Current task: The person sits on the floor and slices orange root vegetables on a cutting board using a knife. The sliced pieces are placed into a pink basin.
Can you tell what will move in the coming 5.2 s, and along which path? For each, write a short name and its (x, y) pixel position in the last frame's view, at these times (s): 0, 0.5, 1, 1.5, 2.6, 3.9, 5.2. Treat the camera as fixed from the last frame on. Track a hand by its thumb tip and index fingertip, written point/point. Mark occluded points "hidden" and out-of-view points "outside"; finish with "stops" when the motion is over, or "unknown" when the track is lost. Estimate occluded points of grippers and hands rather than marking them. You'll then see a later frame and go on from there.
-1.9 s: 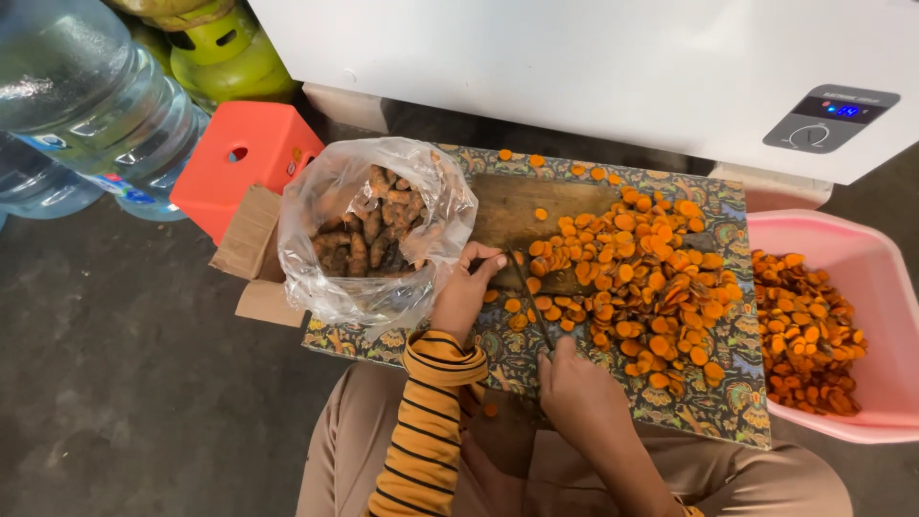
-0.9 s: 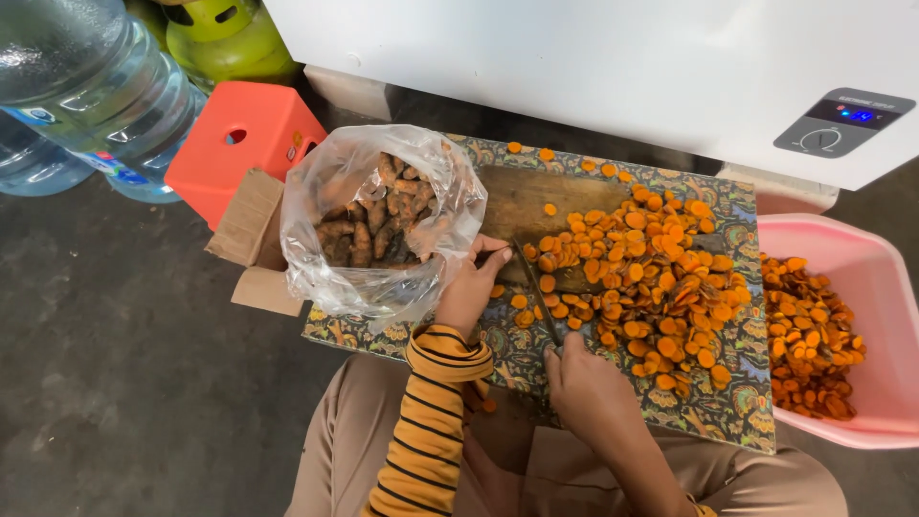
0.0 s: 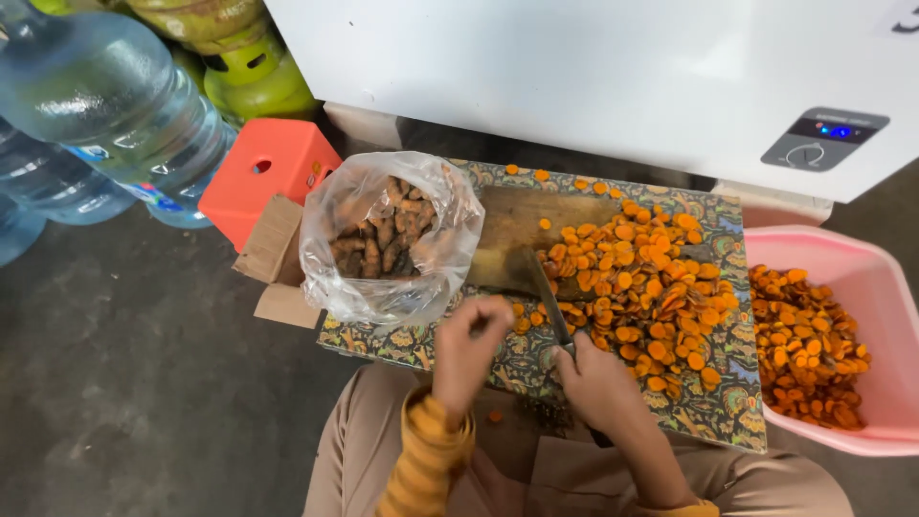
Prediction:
knife with black handle: (560, 330) (592, 331) (590, 324) (547, 334) (565, 334) (554, 316) (569, 338)
left hand: (512, 321)/(512, 319) (561, 428)/(563, 425) (480, 357)/(482, 359) (386, 246)/(386, 247) (505, 268)/(507, 250) (529, 271)/(518, 269) (538, 265)/(522, 272)
right hand: (555, 352)/(568, 371) (580, 345)/(582, 363) (579, 342)/(579, 364) (543, 352)/(558, 373) (560, 362)/(573, 378) (561, 351)/(572, 357) (564, 371)/(581, 391)

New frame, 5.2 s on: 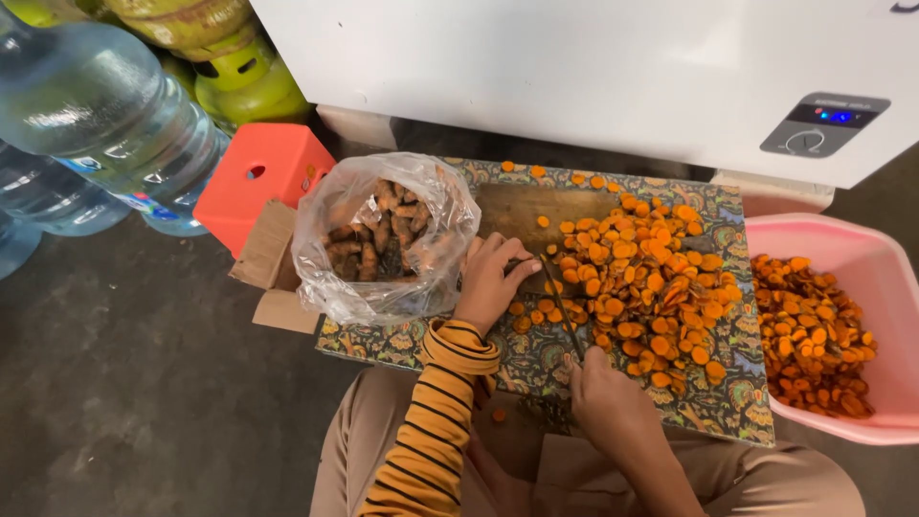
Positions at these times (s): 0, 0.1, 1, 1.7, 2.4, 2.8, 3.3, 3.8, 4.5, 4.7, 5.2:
left hand: (537, 261)/(522, 268) (537, 261)/(522, 269) (536, 260)/(521, 269) (535, 261)/(517, 270) (531, 264)/(520, 272) (531, 258)/(512, 266) (530, 262)/(510, 266) (527, 264)/(506, 267) stops

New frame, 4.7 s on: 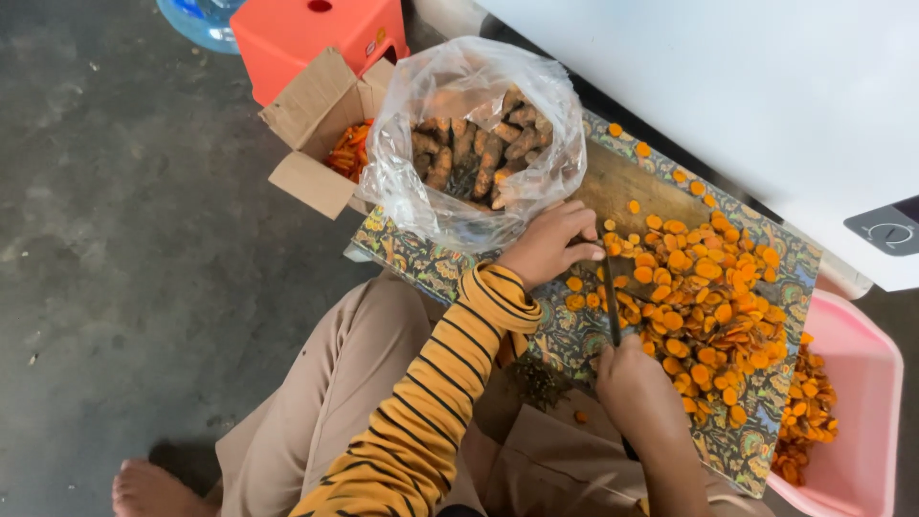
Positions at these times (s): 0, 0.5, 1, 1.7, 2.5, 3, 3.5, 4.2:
knife with black handle: (615, 327) (620, 333) (618, 329) (614, 328) (617, 328) (613, 309) (607, 312) (608, 319)
right hand: (607, 349)/(615, 370) (609, 363)/(623, 389) (607, 354)/(621, 380) (604, 352)/(616, 376) (604, 361)/(621, 385) (600, 332)/(611, 358) (599, 337)/(607, 360) (596, 339)/(605, 358)

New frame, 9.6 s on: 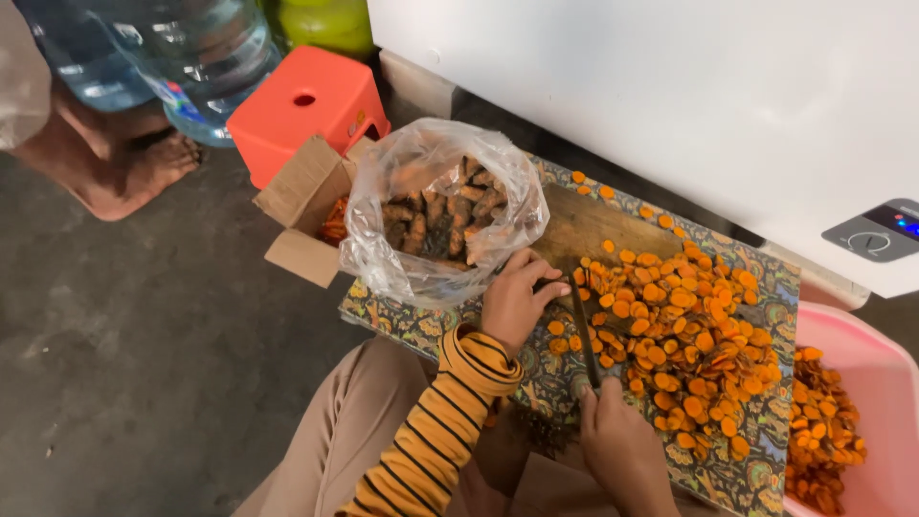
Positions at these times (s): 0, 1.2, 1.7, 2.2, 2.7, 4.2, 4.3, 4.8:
knife with black handle: (589, 359) (586, 357) (585, 366) (585, 369) (585, 360) (580, 352) (577, 349) (574, 346)
right hand: (583, 391)/(595, 412) (578, 386)/(591, 412) (576, 392)/(591, 420) (576, 396)/(595, 422) (575, 383)/(591, 407) (572, 379)/(585, 398) (571, 373)/(584, 392) (567, 373)/(580, 388)

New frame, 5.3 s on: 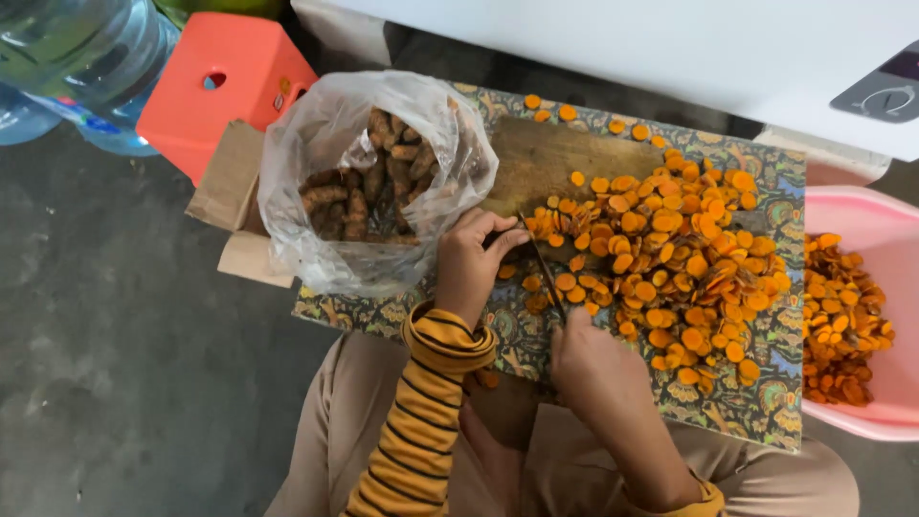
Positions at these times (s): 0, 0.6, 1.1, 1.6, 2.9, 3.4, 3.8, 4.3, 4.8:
knife with black handle: (557, 304) (556, 298) (553, 299) (562, 300) (559, 306) (559, 301) (553, 306) (570, 306) (597, 315)
long turmeric root: (515, 227) (511, 223) (511, 226) (513, 219) (512, 222) (511, 217) (511, 226) (513, 223) (534, 224)
right hand: (559, 333)/(574, 349) (553, 326)/(571, 343) (550, 326)/(569, 340) (556, 332)/(577, 353) (556, 335)/(574, 351) (555, 332)/(573, 352) (547, 338)/(571, 340) (572, 352)/(587, 359) (588, 341)/(602, 368)

